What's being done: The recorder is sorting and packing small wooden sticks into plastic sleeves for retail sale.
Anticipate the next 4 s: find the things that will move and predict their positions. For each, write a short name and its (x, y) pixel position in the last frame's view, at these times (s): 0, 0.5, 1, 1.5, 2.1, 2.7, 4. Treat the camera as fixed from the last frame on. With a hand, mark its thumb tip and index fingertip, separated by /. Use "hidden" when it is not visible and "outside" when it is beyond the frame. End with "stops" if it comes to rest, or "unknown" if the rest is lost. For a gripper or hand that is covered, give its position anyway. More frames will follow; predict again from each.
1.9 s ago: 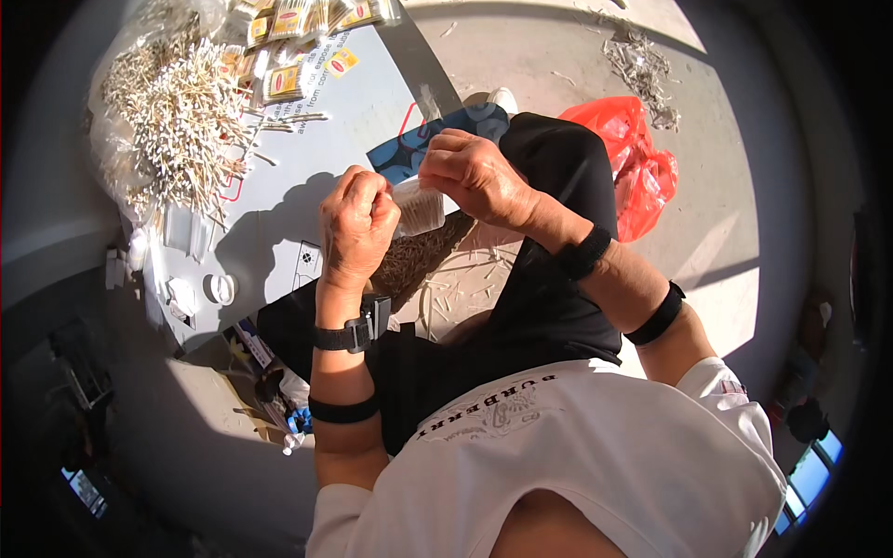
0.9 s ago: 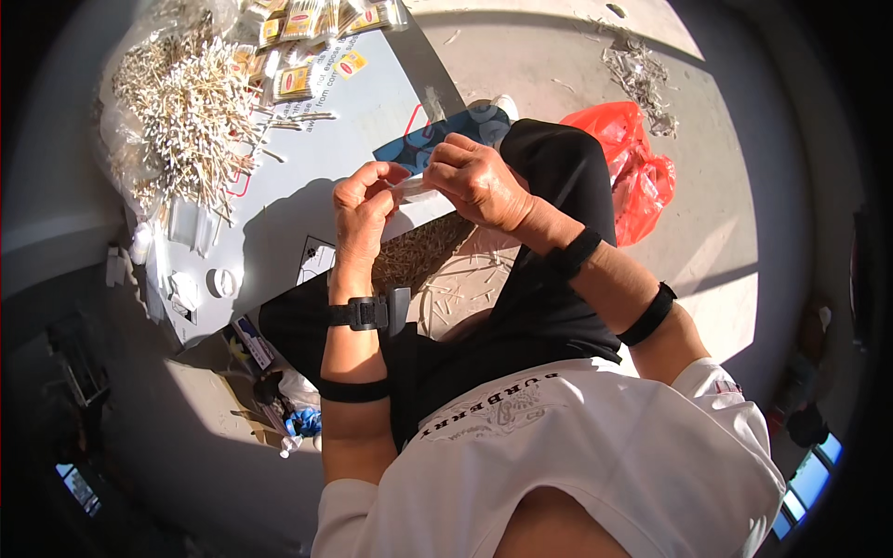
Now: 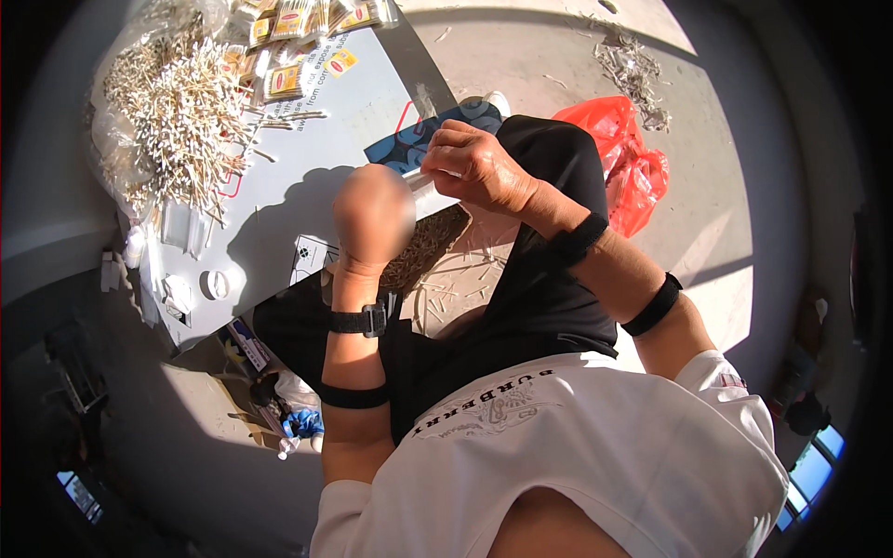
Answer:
clear plastic sleeve of cotton swabs with yellow label: (419, 187) (416, 182) (414, 184) (410, 187) (418, 187) (405, 162) (403, 170)
left hand: (388, 189)/(390, 187) (389, 187)/(393, 187) (392, 194)/(393, 191) (402, 194)/(401, 190) (403, 190)/(399, 189) (412, 206)/(405, 174) (375, 168)/(372, 170)
right hand: (437, 175)/(429, 169) (432, 182)/(422, 166) (433, 182)/(438, 172) (416, 195)/(422, 181) (430, 190)/(427, 176) (432, 207)/(419, 190) (433, 204)/(435, 194)

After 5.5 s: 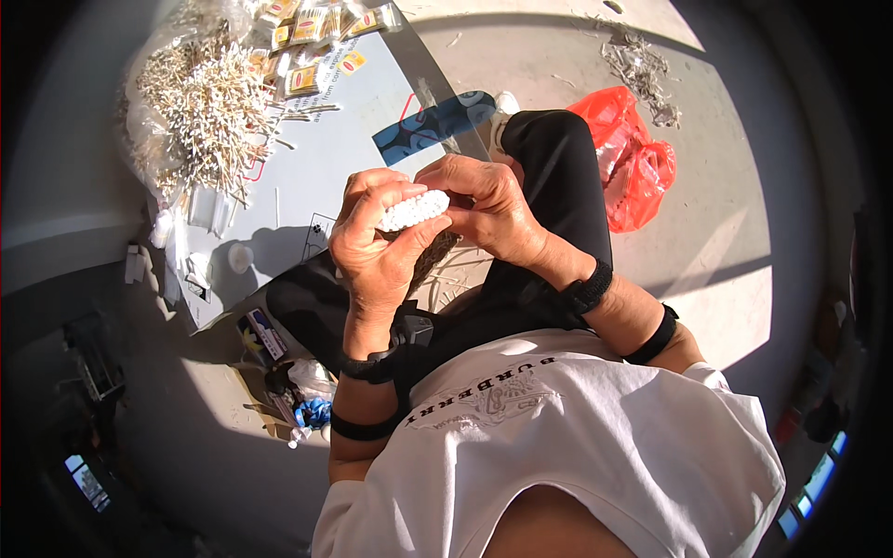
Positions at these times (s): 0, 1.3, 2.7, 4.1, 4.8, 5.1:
clear plastic sleeve of cotton swabs with yellow label: (413, 211) (415, 231) (445, 222) (419, 214) (435, 247) (435, 248)
left hand: (448, 219)/(417, 190) (447, 241)/(416, 218) (436, 236)/(431, 218) (383, 219)/(359, 191) (442, 260)/(418, 227) (452, 261)/(423, 228)
right hand: (432, 218)/(419, 194) (428, 242)/(423, 216) (444, 193)/(440, 199) (438, 238)/(441, 221) (447, 263)/(437, 229) (444, 264)/(436, 229)

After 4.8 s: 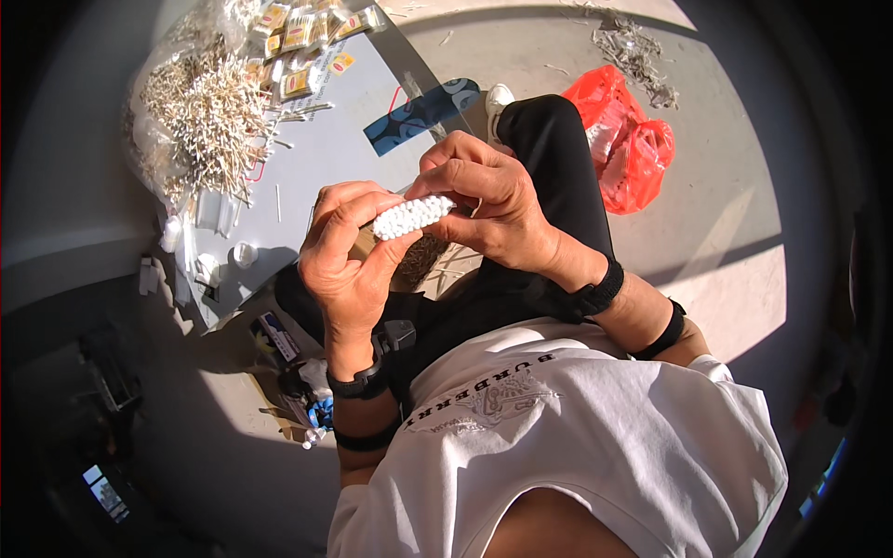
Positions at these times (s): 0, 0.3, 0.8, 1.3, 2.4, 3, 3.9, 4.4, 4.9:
right hand: (427, 233)/(413, 198) (424, 233)/(413, 199) (424, 228)/(414, 194) (422, 228)/(414, 195) (430, 236)/(423, 200) (435, 238)/(429, 209) (432, 231)/(425, 203) (426, 229)/(418, 193) (422, 243)/(411, 228)

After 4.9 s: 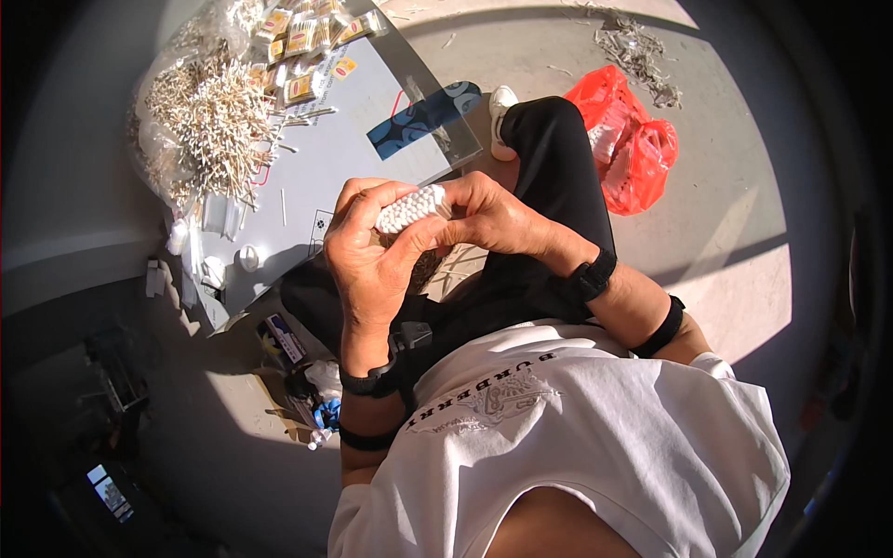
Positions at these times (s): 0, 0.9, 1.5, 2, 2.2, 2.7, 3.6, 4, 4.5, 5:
clear plastic sleeve of cotton swabs with yellow label: (412, 211) (414, 220) (426, 223) (425, 236) (432, 236) (438, 231) (429, 233) (429, 230) (445, 238) (439, 233)
left hand: (439, 218)/(407, 190) (451, 220)/(416, 196) (447, 234)/(412, 207) (465, 235)/(423, 202) (467, 235)/(428, 203) (475, 238)/(438, 204) (408, 252)/(412, 228) (446, 240)/(422, 209) (467, 239)/(444, 212) (460, 246)/(427, 210)

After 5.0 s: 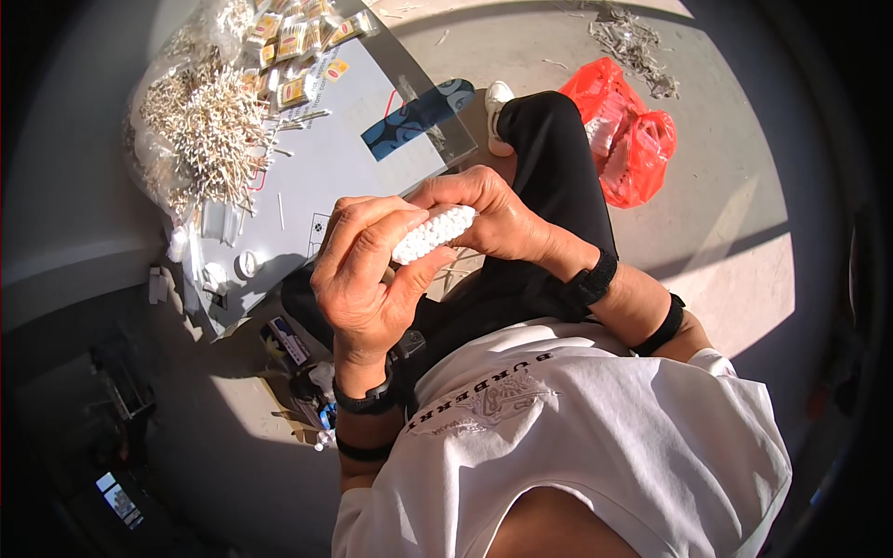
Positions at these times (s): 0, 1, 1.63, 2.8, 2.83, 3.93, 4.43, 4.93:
clear plastic sleeve of cotton swabs with yellow label: (433, 234) (425, 229) (423, 222) (428, 204) (429, 205) (421, 226) (422, 224) (429, 228)
left hand: (454, 247)/(419, 212) (453, 251)/(406, 203) (408, 243)/(402, 200) (404, 232)/(407, 205) (407, 232)/(406, 202) (432, 237)/(398, 216) (442, 233)/(411, 206) (457, 227)/(428, 203)

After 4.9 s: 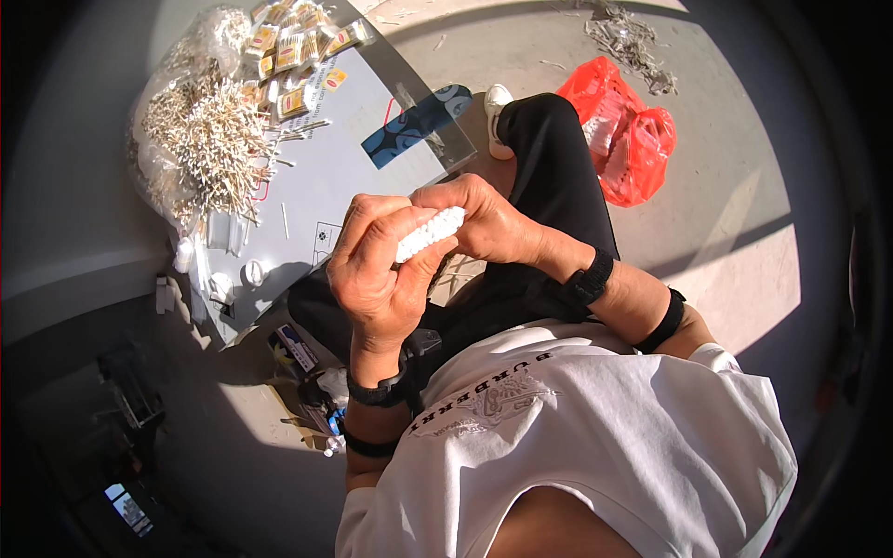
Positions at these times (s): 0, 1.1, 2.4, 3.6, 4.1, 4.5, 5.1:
clear plastic sleeve of cotton swabs with yellow label: (430, 234) (412, 189) (411, 192) (412, 182) (409, 190) (394, 169) (412, 173)
left hand: (457, 233)/(427, 210) (364, 195)/(372, 187) (365, 183)/(390, 199) (403, 203)/(393, 182) (413, 207)/(391, 180) (403, 180)/(389, 165) (396, 177)/(400, 168)
right hand: (422, 252)/(405, 234) (426, 230)/(414, 201) (418, 143)/(421, 176) (407, 202)/(415, 176) (410, 215)/(411, 182) (406, 179)/(402, 158) (421, 168)/(415, 160)

